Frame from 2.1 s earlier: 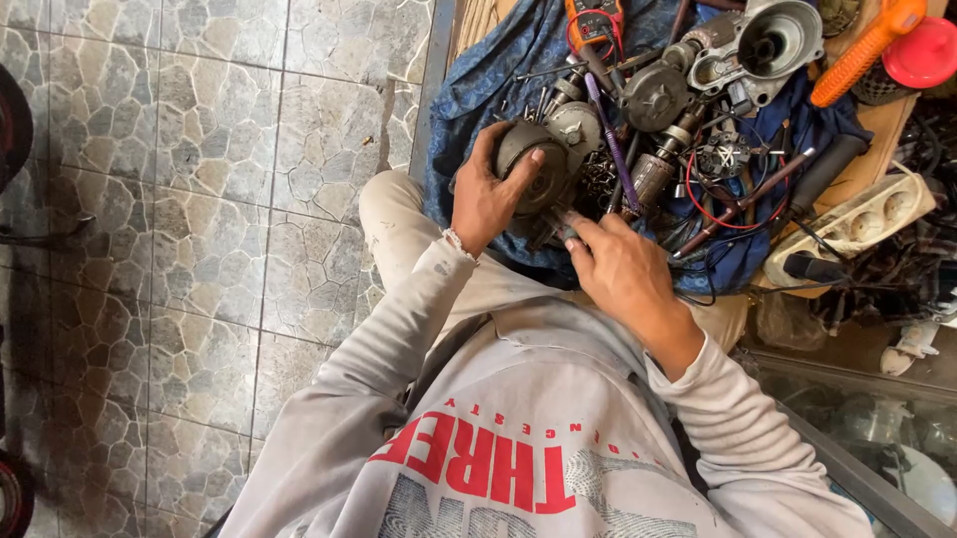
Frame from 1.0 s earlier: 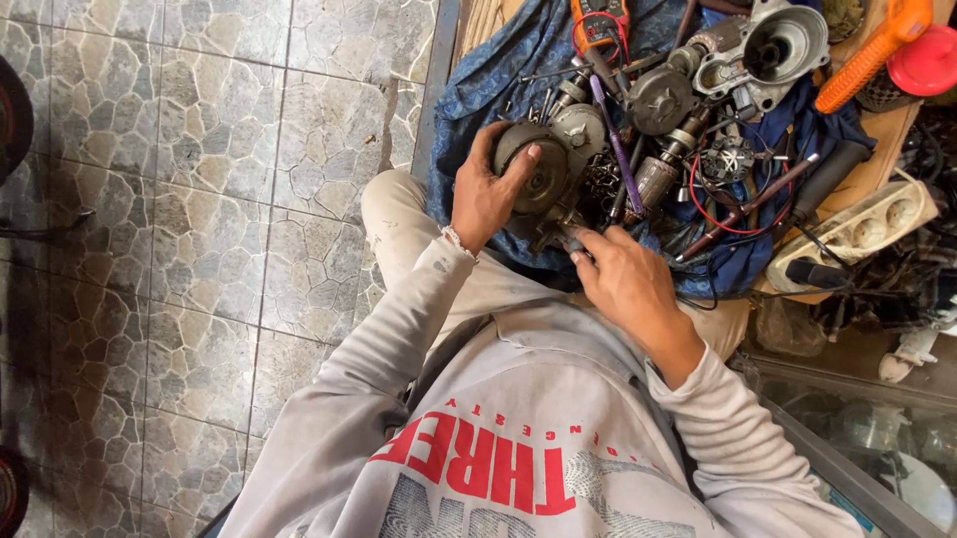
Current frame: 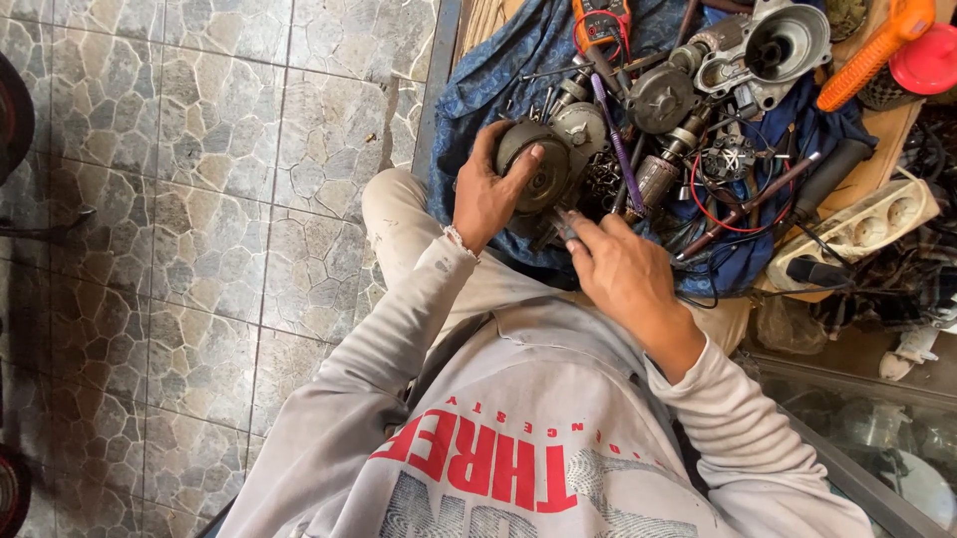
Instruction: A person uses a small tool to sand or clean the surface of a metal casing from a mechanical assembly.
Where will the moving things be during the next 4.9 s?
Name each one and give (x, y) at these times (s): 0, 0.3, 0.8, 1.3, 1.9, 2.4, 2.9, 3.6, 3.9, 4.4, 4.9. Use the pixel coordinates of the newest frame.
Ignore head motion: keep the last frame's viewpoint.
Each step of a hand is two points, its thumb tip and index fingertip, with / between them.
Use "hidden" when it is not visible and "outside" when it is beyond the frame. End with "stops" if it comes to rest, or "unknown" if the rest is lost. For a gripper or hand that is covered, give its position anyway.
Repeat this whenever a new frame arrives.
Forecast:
small utility knife: (565, 230) (566, 230) (583, 219) (577, 223) (577, 222) (577, 221) (563, 234) (572, 226) stops
right hand: (571, 248)/(568, 222) (574, 249)/(568, 223) (586, 239)/(586, 211) (580, 243)/(578, 215) (582, 241)/(578, 214) (582, 240)/(580, 215) (567, 251)/(564, 226) (576, 247)/(575, 221) (577, 247)/(575, 219) (575, 249)/(571, 223) (580, 248)/(580, 221)

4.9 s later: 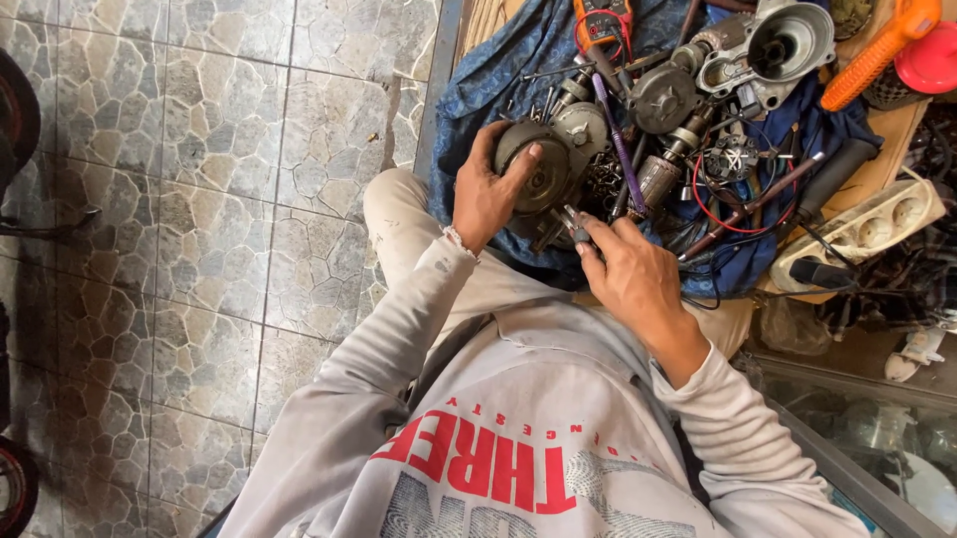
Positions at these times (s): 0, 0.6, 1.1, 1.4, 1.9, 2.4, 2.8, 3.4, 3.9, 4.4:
left hand: (540, 145)/(512, 122) (540, 145)/(512, 122) (540, 146)/(513, 121) (540, 147)/(513, 122) (538, 147)/(511, 121) (538, 145)/(511, 120) (548, 155)/(533, 110) (549, 150)/(521, 110) (548, 152)/(517, 115) (547, 151)/(513, 116)

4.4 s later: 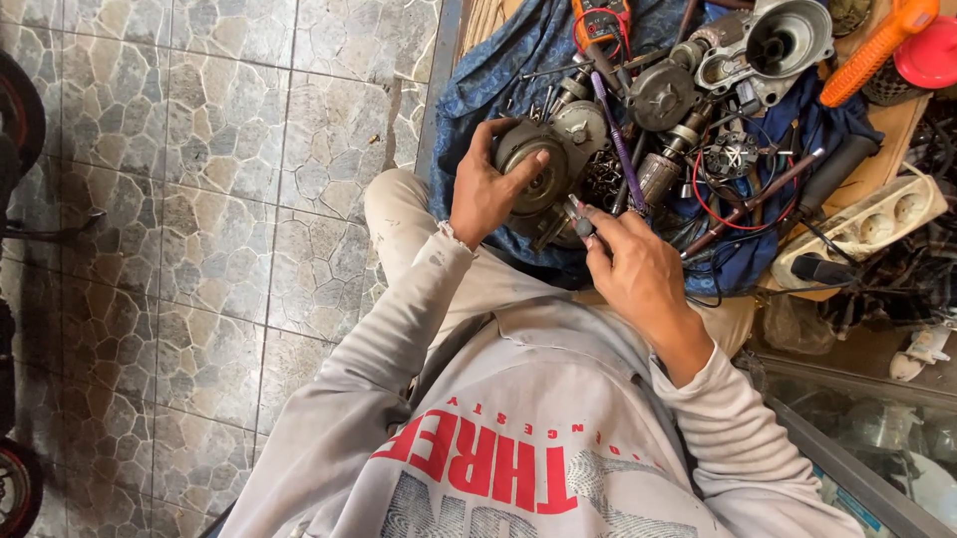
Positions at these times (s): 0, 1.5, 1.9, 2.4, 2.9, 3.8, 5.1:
small utility knife: (583, 224) (575, 235) (577, 231) (571, 237) (570, 238) (579, 227) (566, 239)
right hand: (589, 248)/(584, 217) (583, 256)/(573, 226) (584, 253)/(576, 223) (579, 256)/(570, 227) (579, 257)/(570, 228) (586, 251)/(579, 219) (573, 260)/(567, 230)

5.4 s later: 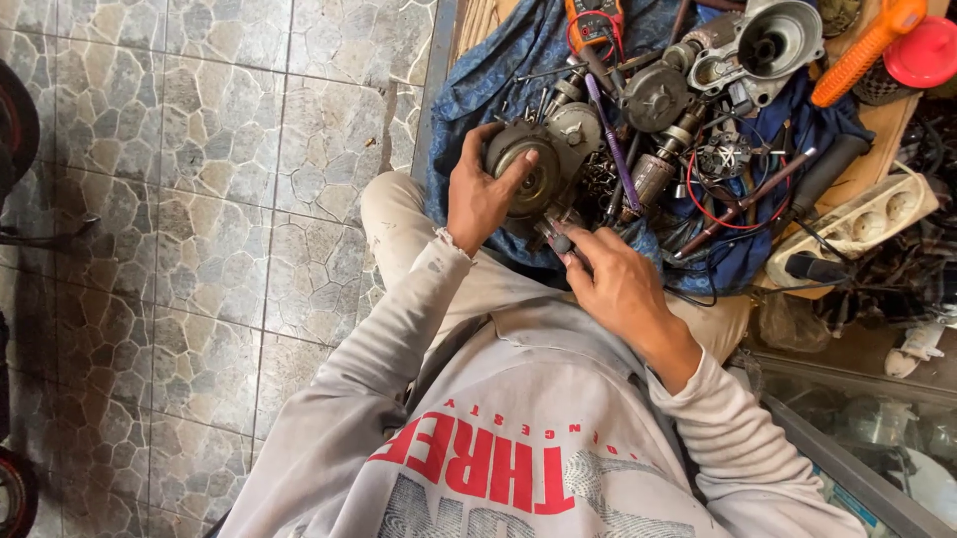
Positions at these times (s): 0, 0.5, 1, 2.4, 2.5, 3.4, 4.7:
small utility knife: (559, 242) (570, 233) (576, 226) (579, 228) (577, 230) (573, 231) (582, 222)
right hand: (567, 264)/(560, 235) (579, 255)/(571, 223) (581, 249)/(577, 218) (585, 247)/(581, 219) (583, 252)/(578, 221) (582, 250)/(574, 220) (588, 244)/(583, 213)

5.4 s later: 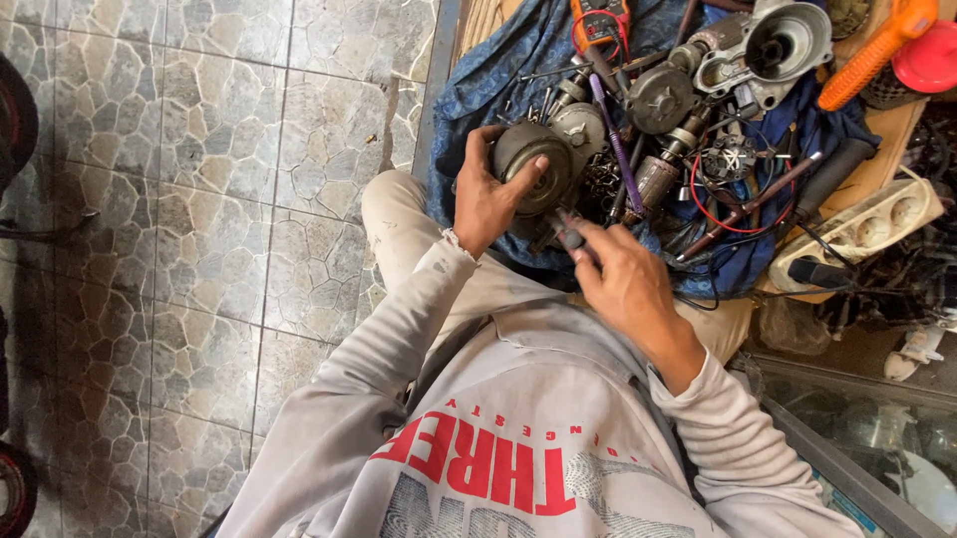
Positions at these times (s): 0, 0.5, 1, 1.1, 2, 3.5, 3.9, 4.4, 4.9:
small utility knife: (571, 238) (587, 229) (580, 228) (569, 238) (580, 228) stops
right hand: (577, 259)/(570, 228) (593, 250)/(589, 221) (583, 250)/(579, 217) (575, 260)/(568, 229) (588, 249)/(581, 221) (591, 245)/(586, 212) (586, 251)/(578, 222) stops

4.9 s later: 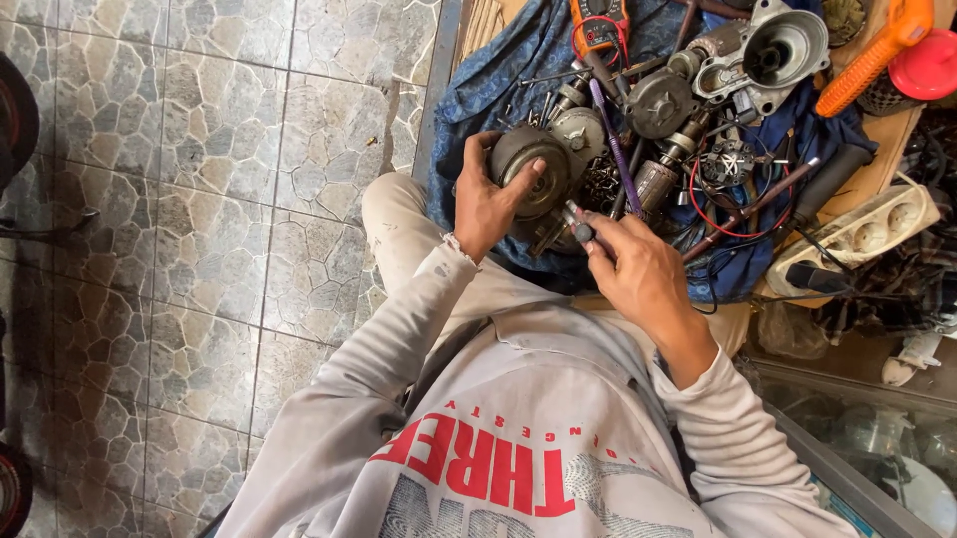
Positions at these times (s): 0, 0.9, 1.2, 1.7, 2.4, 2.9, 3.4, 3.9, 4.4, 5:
small utility knife: (582, 232) (583, 232) (586, 228) (563, 244) (563, 245) (583, 243) (596, 237) (588, 218) (592, 218) (587, 230)
left hand: (542, 161)/(502, 134) (543, 161)/(503, 134) (544, 161)/(502, 134) (542, 161)/(502, 134) (544, 161)/(502, 134) (543, 162)/(498, 137) (564, 161)/(535, 130) (549, 160)/(521, 112) (553, 154)/(521, 109) (555, 160)/(525, 127)
right hand: (590, 252)/(584, 223) (592, 250)/(583, 223) (591, 248)/(587, 219) (571, 267)/(565, 236) (571, 267)/(564, 238) (588, 263)/(586, 232) (594, 259)/(598, 223) (592, 238)/(591, 205) (594, 238)/(590, 205) (595, 247)/(587, 216)

